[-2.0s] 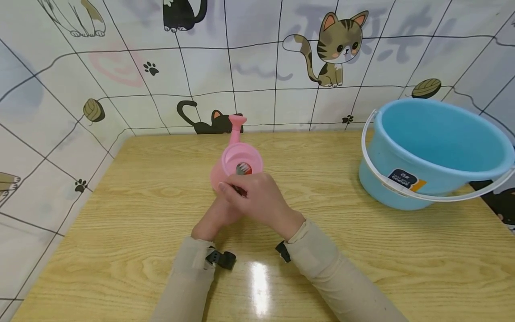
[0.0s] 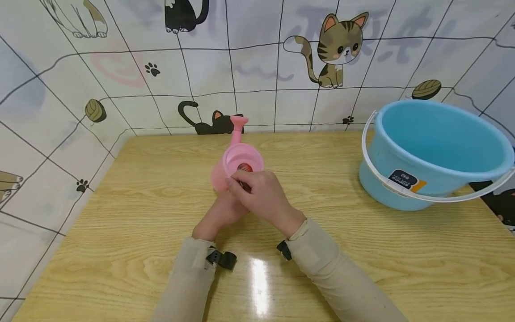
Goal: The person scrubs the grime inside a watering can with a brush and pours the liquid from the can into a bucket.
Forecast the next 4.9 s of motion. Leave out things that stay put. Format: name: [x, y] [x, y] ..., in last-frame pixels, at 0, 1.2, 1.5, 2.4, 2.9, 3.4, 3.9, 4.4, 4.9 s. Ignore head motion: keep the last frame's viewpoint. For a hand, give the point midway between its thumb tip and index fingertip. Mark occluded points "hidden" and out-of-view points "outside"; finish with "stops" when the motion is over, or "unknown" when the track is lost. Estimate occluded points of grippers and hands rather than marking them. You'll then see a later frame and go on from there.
green scrub brush: [243, 182] hidden hidden [243, 182] [241, 172] [242, 171] [243, 175] [244, 179] [244, 183]

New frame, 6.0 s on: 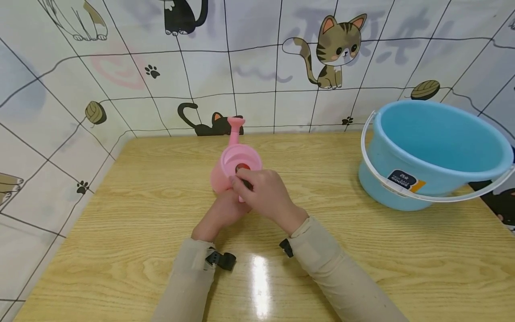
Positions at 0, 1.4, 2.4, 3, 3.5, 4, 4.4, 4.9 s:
green scrub brush: [243, 177] [240, 166] [241, 172] [241, 172] [241, 172] [246, 180] [240, 180] [249, 169]
right hand: [242, 186] [247, 177] [239, 193] [241, 193] [240, 194] [241, 184] [234, 184] [248, 168]

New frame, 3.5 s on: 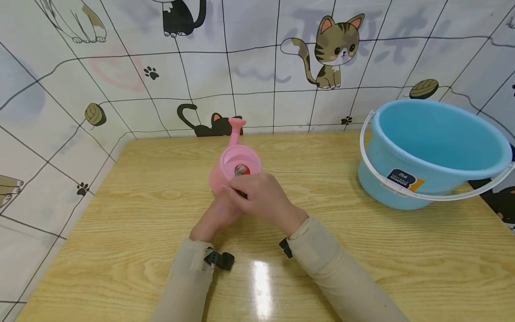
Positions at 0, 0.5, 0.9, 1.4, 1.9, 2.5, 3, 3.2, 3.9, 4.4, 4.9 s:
green scrub brush: [240, 173] [244, 180] [239, 180] [248, 169] [246, 169] [253, 165] [267, 162] [267, 162] [270, 161] [272, 161] [283, 152]
left hand: [255, 194] [255, 200] [256, 198] [254, 201] stops
right hand: [239, 194] [240, 184] [233, 184] [247, 168] [255, 162] [262, 154] [281, 146] [281, 146] [286, 144] [295, 140] [311, 131]

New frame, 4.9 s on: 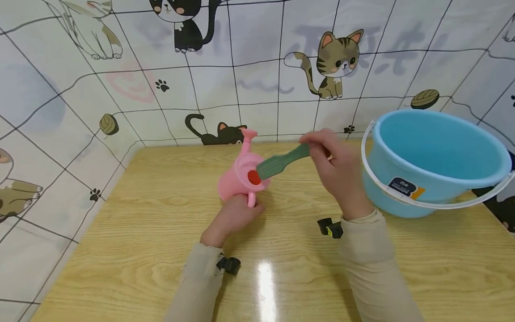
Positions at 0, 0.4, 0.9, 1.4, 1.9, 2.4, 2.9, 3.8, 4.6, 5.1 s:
pink watering can: [241, 178] [237, 177] [235, 177] [234, 178] [231, 178] stops
green scrub brush: [285, 159] [303, 152] [301, 156] [298, 182] [300, 184] [301, 180] [302, 180] [305, 177] [311, 195] [312, 196]
left hand: [258, 210] [254, 210] [250, 210] stops
right hand: [312, 140] [333, 130] [331, 136] [323, 162] [317, 173] [316, 174] [316, 175] [307, 202] [317, 226] [316, 229]

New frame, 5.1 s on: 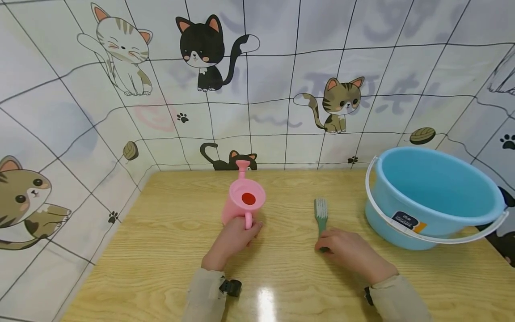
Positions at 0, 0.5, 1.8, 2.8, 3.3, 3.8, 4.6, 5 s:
pink watering can: [243, 201] [243, 200] [245, 201] [319, 171] [354, 161] [368, 155] [382, 150] [388, 150]
green scrub brush: [322, 224] [321, 224] [340, 239] stops
left hand: [259, 232] [258, 228] [266, 221] [341, 204] [380, 196] [394, 191] [405, 185] [407, 189]
right hand: [323, 254] [322, 244] outside [504, 204] [504, 202] [500, 201] [504, 200] [506, 200]

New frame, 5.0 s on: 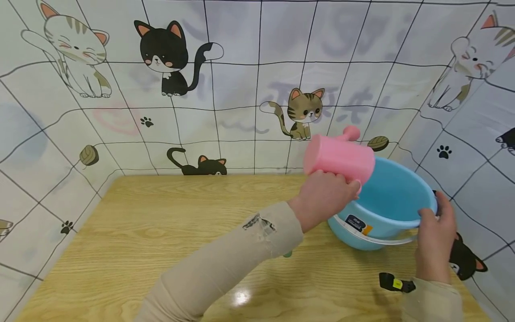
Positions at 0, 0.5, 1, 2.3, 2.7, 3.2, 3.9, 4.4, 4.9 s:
pink watering can: [340, 159] [345, 161] [348, 162] [352, 165] [351, 165] [349, 165] [347, 168] [343, 170] [342, 170]
left hand: [354, 195] [356, 199] [351, 199] [342, 197] stops

